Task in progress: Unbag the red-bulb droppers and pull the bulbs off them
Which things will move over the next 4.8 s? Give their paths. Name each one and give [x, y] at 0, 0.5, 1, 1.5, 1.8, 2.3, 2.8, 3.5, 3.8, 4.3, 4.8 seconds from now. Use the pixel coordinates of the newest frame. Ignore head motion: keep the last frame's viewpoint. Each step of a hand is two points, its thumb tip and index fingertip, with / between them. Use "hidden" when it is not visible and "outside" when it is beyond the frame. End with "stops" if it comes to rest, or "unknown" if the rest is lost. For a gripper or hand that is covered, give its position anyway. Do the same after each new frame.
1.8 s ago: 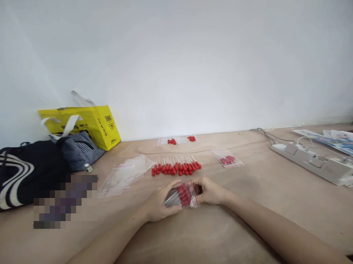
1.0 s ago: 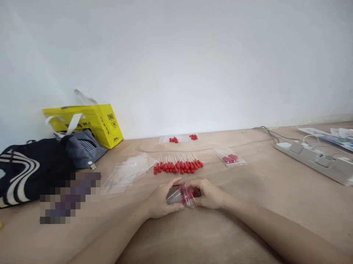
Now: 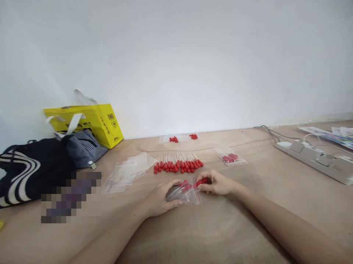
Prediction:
bunch of red-bulb droppers: [196, 184] [206, 176] [217, 155] [205, 161] [206, 162] [207, 164] stops
bunch of red-bulb droppers: [180, 190] [180, 190] [180, 189] [180, 189] [180, 189] [181, 189] [180, 190] [180, 189] [181, 191] [185, 191] [208, 168]
left hand: [182, 203]/[183, 182] [180, 203]/[181, 182] [180, 203]/[182, 182] [181, 203]/[182, 182] [181, 203]/[182, 182] [180, 203]/[182, 182] [181, 203]/[182, 183] [182, 204]/[183, 183] [181, 203]/[183, 182] [181, 204]/[182, 183] [182, 212]/[182, 183]
right hand: [198, 189]/[197, 188] [209, 175]/[210, 173] [217, 155]/[219, 156] [203, 167]/[203, 160] [210, 168]/[205, 164] [203, 173]/[201, 160] [203, 172]/[201, 160] [192, 194]/[183, 186] [187, 197]/[185, 189] [191, 192]/[189, 194] [214, 161]/[213, 161]

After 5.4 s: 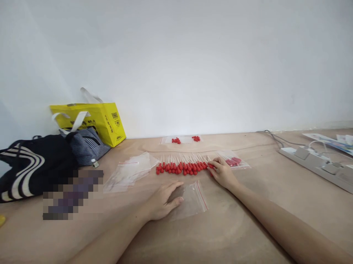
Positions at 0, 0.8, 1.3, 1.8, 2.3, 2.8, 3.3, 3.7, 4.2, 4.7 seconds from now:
clear zip bag: [188, 202] [182, 201] [181, 199] [138, 164] [133, 172] [133, 170] [130, 173] stops
clear zip bag: [234, 160] [234, 160] [234, 160] [234, 160] [231, 157] [236, 158] [206, 174] [192, 196] [183, 201] [181, 201]
left hand: [181, 200]/[184, 185] [177, 193]/[176, 184] [175, 190]/[176, 182] [128, 166]/[128, 162] [141, 171]/[139, 166] [139, 166]/[132, 163] [159, 170]/[162, 165] [183, 196]/[187, 183] [181, 187]/[181, 189] [188, 184]/[187, 179]
right hand: [210, 167]/[206, 164] [205, 172]/[205, 160] [205, 167]/[206, 156] [209, 169]/[208, 161] [227, 161]/[230, 160] [232, 162]/[244, 157] [210, 174]/[210, 165] [193, 201]/[191, 178] [189, 185]/[190, 176] [190, 187]/[189, 172]

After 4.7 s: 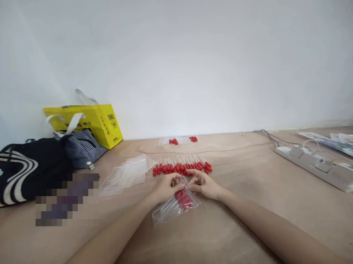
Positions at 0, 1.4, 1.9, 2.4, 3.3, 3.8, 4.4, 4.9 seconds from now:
clear zip bag: [176, 203] [176, 207] [175, 206] [175, 208] [175, 211] [179, 206] [182, 197] [181, 197]
left hand: [185, 185]/[184, 180] [185, 186]/[186, 190] [183, 185]/[184, 192] [185, 187]/[187, 188] [186, 188]/[185, 193] [183, 199]/[181, 178] [176, 211]/[182, 188] [177, 209]/[182, 190]
right hand: [187, 189]/[186, 173] [186, 192]/[186, 177] [184, 189]/[186, 178] [184, 192]/[192, 195] [185, 186]/[193, 190] [190, 185]/[191, 182] [191, 208]/[189, 194] [192, 204]/[191, 197]

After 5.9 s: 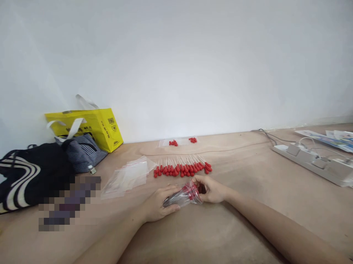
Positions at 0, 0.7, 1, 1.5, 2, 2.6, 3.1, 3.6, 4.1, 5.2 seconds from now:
clear zip bag: [183, 196] [188, 190] [188, 190] [185, 191] [184, 192] [185, 192] [184, 192] [183, 193] [182, 192] hidden
bunch of red-bulb droppers: [186, 193] [191, 185] [195, 181] [210, 173] [206, 159] [207, 164] [207, 165] [207, 165] [207, 165] hidden
bunch of red-bulb droppers: hidden hidden hidden [184, 191] [184, 190] [184, 190] [180, 190] [182, 191] [185, 192] [214, 158]
right hand: [196, 201]/[192, 191] [197, 186]/[195, 179] [200, 178]/[199, 173] [215, 165]/[217, 164] [205, 160]/[204, 160] [207, 164]/[206, 163] [193, 191]/[190, 185] [193, 192]/[191, 187] [190, 198]/[183, 186] [214, 157]/[215, 158]

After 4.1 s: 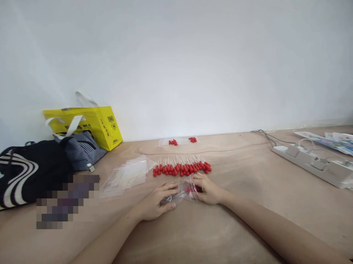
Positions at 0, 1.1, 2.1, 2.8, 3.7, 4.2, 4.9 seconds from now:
clear zip bag: [181, 191] hidden [185, 191] hidden [182, 201] [144, 167] [136, 172]
bunch of red-bulb droppers: [185, 191] [214, 158] [202, 164] [200, 164] [201, 164] hidden hidden
right hand: [189, 197]/[182, 185] [214, 157]/[215, 158] [201, 171]/[196, 169] [189, 169]/[187, 162] [195, 188]/[195, 189] [197, 183]/[195, 180] [194, 197]/[187, 188]

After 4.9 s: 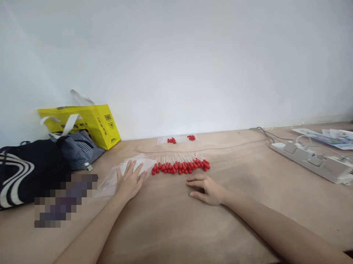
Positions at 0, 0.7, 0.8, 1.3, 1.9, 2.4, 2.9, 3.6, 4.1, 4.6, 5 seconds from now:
red dropper bulb: hidden hidden hidden [178, 172] [181, 179] [180, 182] [172, 179] [163, 179] stops
clear glass dropper tube: hidden hidden hidden hidden [185, 179] [186, 183] [189, 179] [185, 184] [188, 186] stops
left hand: [146, 172]/[145, 166] [181, 195]/[184, 184] [184, 189]/[187, 183] [180, 174]/[178, 174] [180, 181]/[183, 179] [178, 182]/[179, 186] [170, 180]/[174, 180] [163, 181]/[165, 178] [165, 177]/[165, 175] [166, 179]/[167, 179] [168, 180]/[169, 178]
right hand: [192, 195]/[186, 185] [199, 164]/[196, 162] [199, 165]/[196, 162] [187, 178]/[185, 173] [184, 179]/[184, 180] [185, 181]/[187, 185] [192, 178]/[189, 180] [186, 187]/[184, 189] [198, 162]/[195, 160] [198, 161]/[197, 165] [196, 161]/[189, 159]

